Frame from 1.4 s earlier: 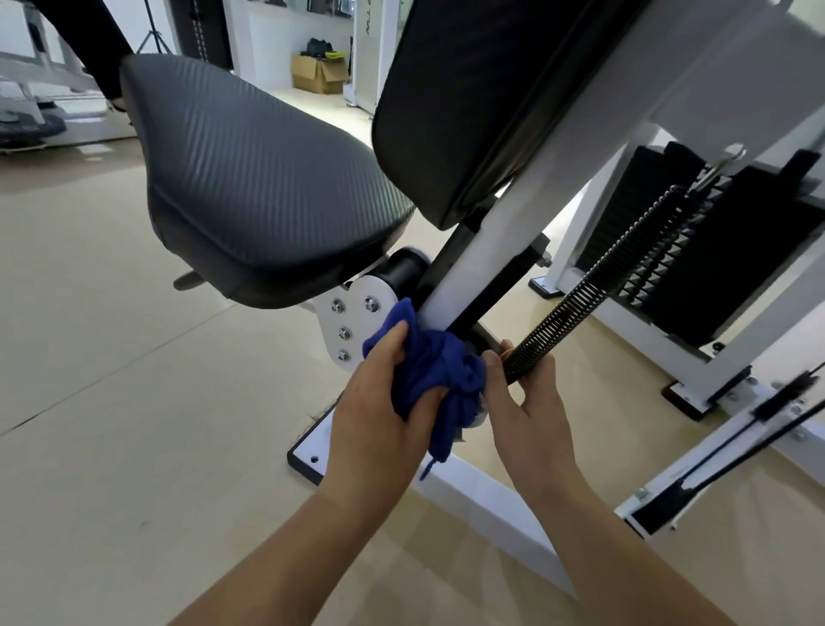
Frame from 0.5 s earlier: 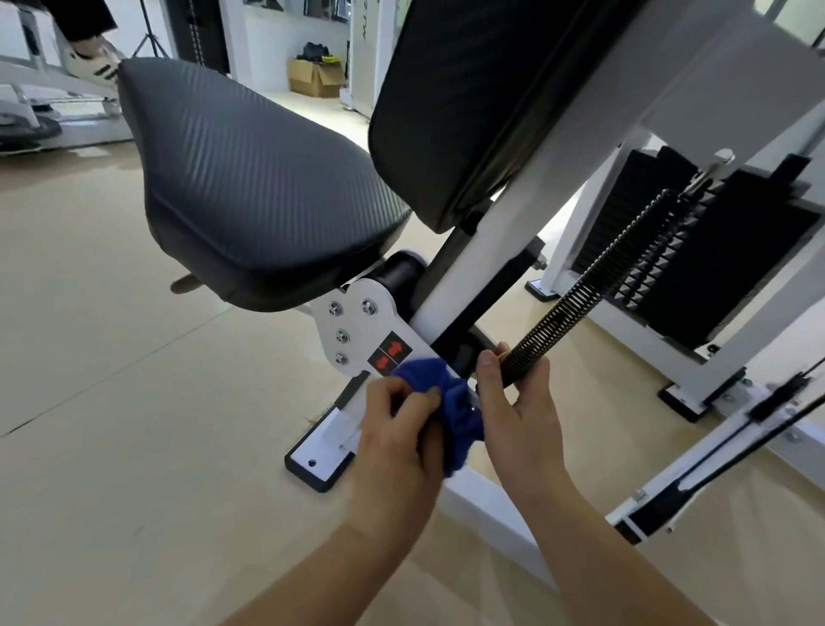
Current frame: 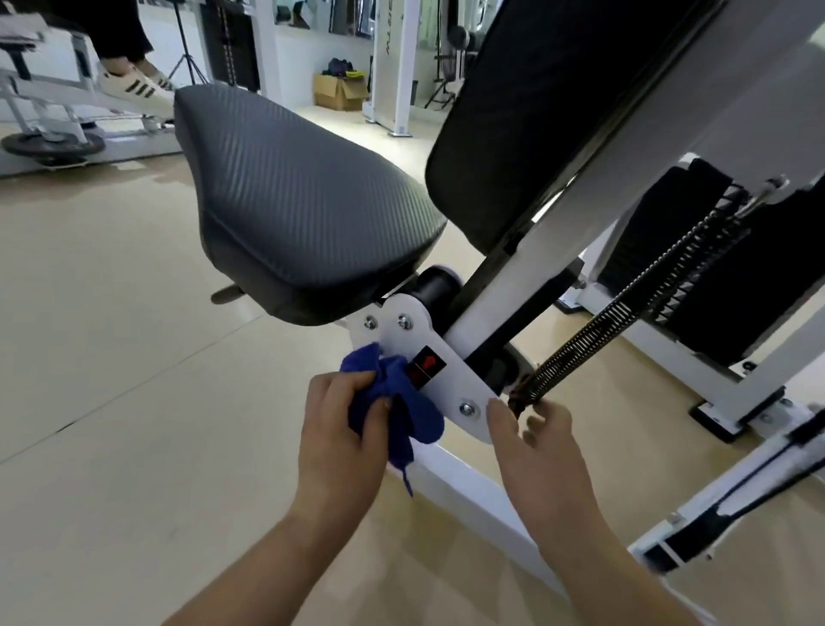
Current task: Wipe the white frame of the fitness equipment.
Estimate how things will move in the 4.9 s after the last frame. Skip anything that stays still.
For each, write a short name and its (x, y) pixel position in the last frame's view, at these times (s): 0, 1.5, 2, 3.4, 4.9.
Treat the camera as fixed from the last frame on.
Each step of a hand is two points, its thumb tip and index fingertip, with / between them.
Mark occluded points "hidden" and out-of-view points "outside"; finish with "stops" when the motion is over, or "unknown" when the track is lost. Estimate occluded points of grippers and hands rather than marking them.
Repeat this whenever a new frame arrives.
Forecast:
blue cleaning cloth: (397, 403) (387, 401) (404, 362) (402, 383) (492, 328)
left hand: (377, 402)/(379, 381) (359, 384)/(365, 375) (411, 351)/(378, 312) (399, 395)/(393, 352) (494, 362)/(483, 304)
right hand: (501, 396)/(518, 405) (451, 375)/(448, 345) (447, 370)/(444, 348) (450, 375)/(446, 345) (581, 347)/(585, 378)

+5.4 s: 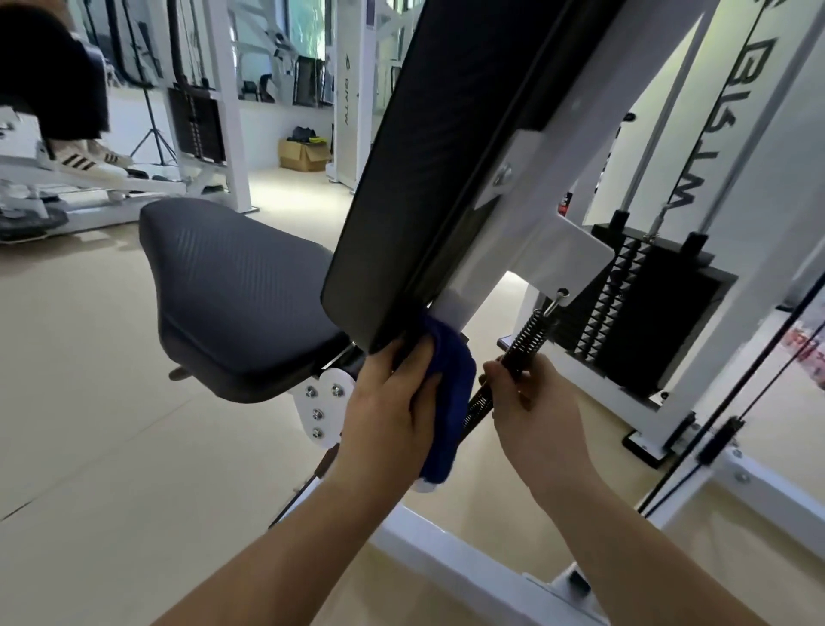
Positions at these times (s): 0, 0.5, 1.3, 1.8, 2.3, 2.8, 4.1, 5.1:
blue cleaning cloth: (446, 387) (433, 433) (494, 401) (546, 381) (530, 356) (519, 395) (465, 386) (445, 403)
left hand: (420, 378)/(425, 335) (409, 411)/(407, 367) (458, 379)/(447, 325) (503, 343)/(507, 286) (543, 362)/(527, 282) (498, 367)/(501, 274) (438, 371)/(444, 345) (410, 373)/(422, 383)
right hand: (493, 363)/(494, 367) (491, 367)/(495, 369) (558, 275)/(568, 216) (594, 276)/(567, 211) (608, 272)/(574, 206) (598, 235)/(565, 223) (549, 187)/(560, 256) (551, 189)/(549, 249)

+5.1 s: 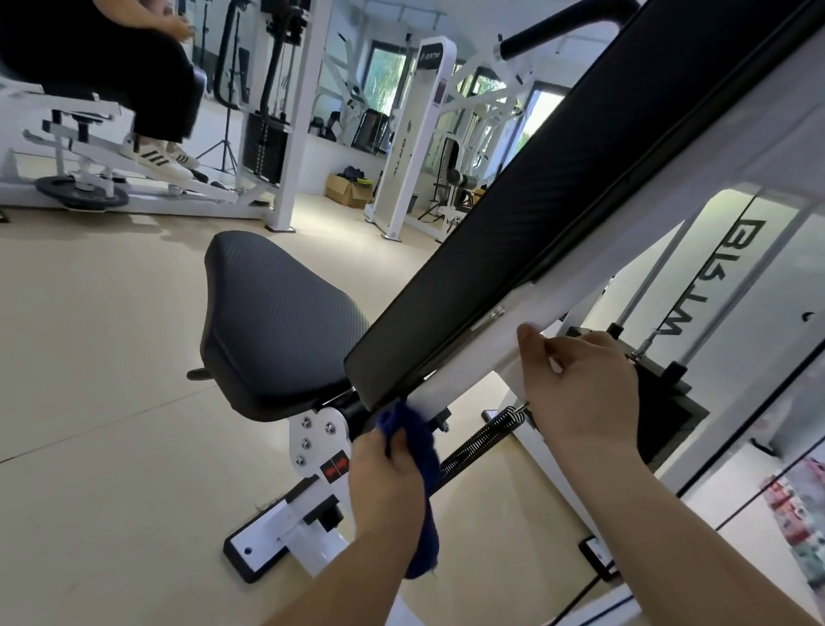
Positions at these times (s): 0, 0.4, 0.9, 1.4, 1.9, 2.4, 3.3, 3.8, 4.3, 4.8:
blue cleaning cloth: (418, 465) (447, 436) (498, 390) (567, 323) (546, 360) (545, 367) (567, 332) (622, 287) outside (761, 247)
left hand: (395, 432)/(403, 442) (428, 402)/(421, 404) (474, 371)/(499, 387) (569, 322)/(592, 306) (549, 256)/(498, 189) (540, 264)/(489, 198) (547, 261)/(492, 208) (538, 269)/(493, 214) (531, 276)/(493, 213) (537, 267)/(497, 204)
right hand: (534, 324)/(526, 364) (532, 326)/(525, 369) (563, 334)/(543, 377) (563, 356)/(559, 309) (570, 295)/(577, 276) (564, 299)/(560, 298) (626, 233)/(631, 220) (728, 134)/(730, 137) outside outside

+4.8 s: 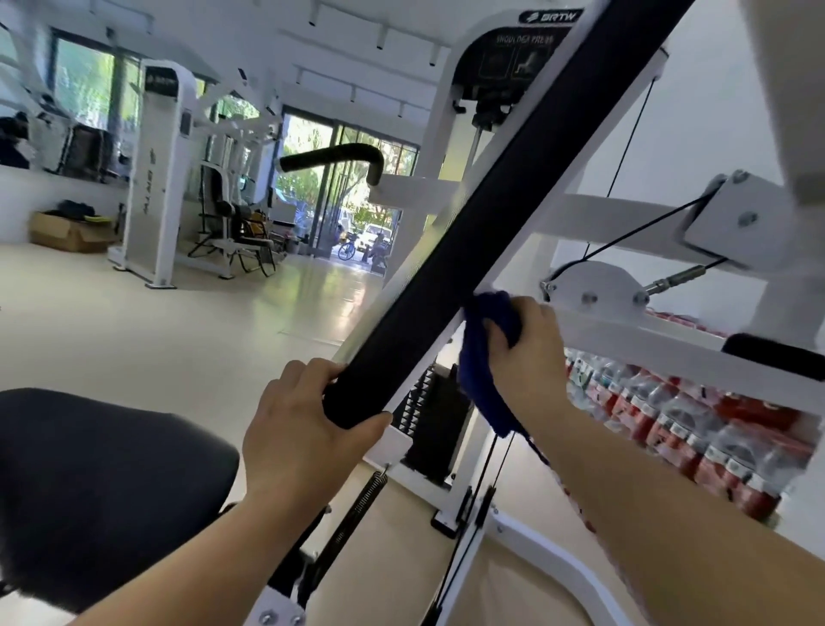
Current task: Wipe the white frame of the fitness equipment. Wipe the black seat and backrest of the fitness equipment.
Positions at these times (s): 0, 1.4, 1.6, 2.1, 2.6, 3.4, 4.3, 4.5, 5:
blue cleaning cloth: (482, 359) outside outside outside outside hidden hidden hidden hidden
left hand: (389, 414)/(351, 373) outside/(592, 601) outside outside outside outside unknown
right hand: (495, 316)/(496, 311) (604, 620)/(587, 598) outside outside outside outside unknown

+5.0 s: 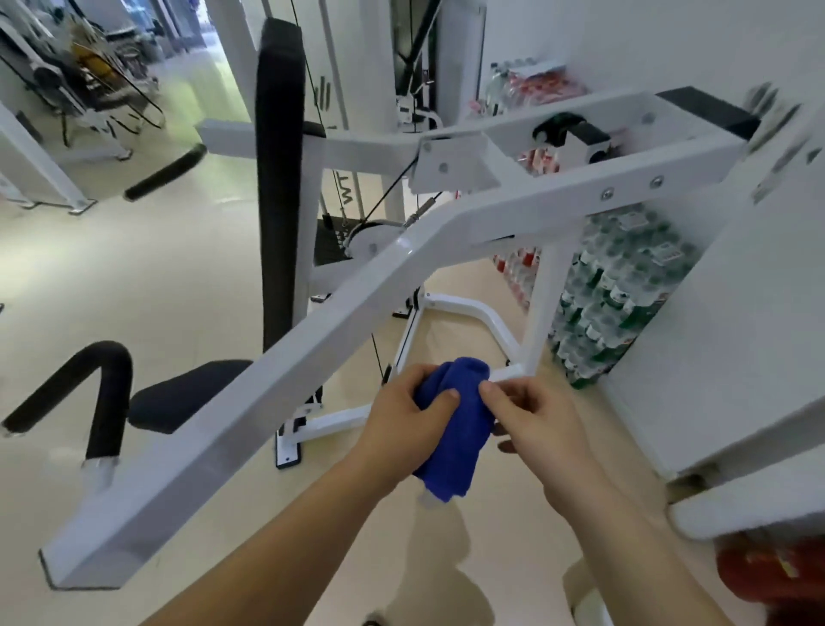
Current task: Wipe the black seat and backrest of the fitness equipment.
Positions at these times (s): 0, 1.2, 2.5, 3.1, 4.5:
blue cleaning cloth: (456, 423) outside outside (103, 161) (207, 126)
left hand: (453, 391)/(453, 375) outside outside (106, 144)/(119, 133) (217, 114)/(237, 105)
right hand: (486, 384)/(487, 394) (40, 378)/(61, 370) (3, 227)/(26, 226) (127, 145)/(132, 146) (219, 143)/(207, 154)

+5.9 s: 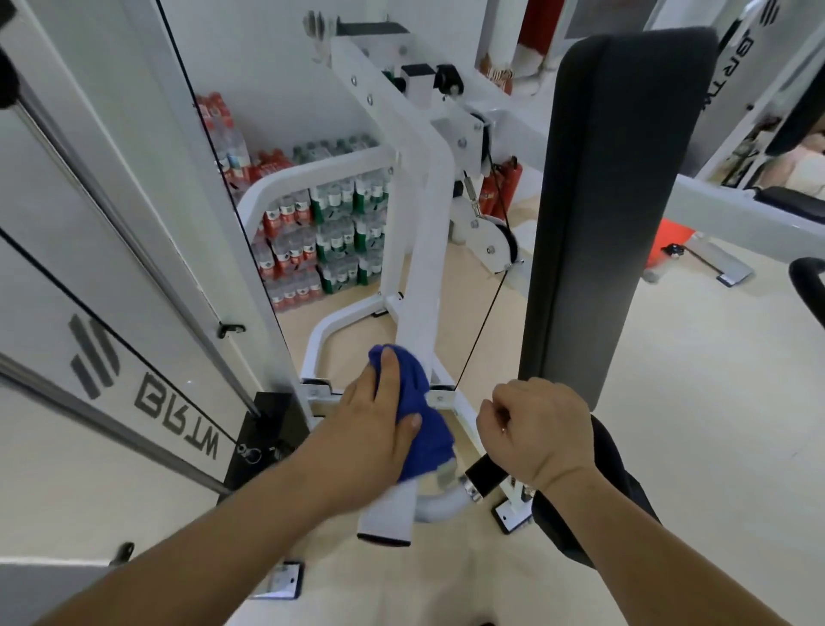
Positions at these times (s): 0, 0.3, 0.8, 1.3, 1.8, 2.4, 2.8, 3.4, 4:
blue cleaning cloth: (415, 413) (399, 494) (422, 399) (433, 375) (437, 279) (434, 237) (438, 185) (433, 152) (430, 162)
left hand: (418, 406)/(389, 339) (403, 487)/(372, 409) (441, 434)/(415, 356) (442, 394)/(434, 331) (440, 287)/(438, 246) (428, 231)/(445, 203) (394, 187)/(410, 170) (389, 199)/(393, 186) (381, 210)/(390, 198)
right hand: (490, 401)/(512, 426) (492, 400)/(513, 429) (485, 403)/(510, 427) (476, 407)/(515, 426) (465, 261)/(466, 274) (458, 227)/(454, 208) (422, 207)/(451, 185) (420, 180)/(440, 155) (415, 189)/(431, 165)

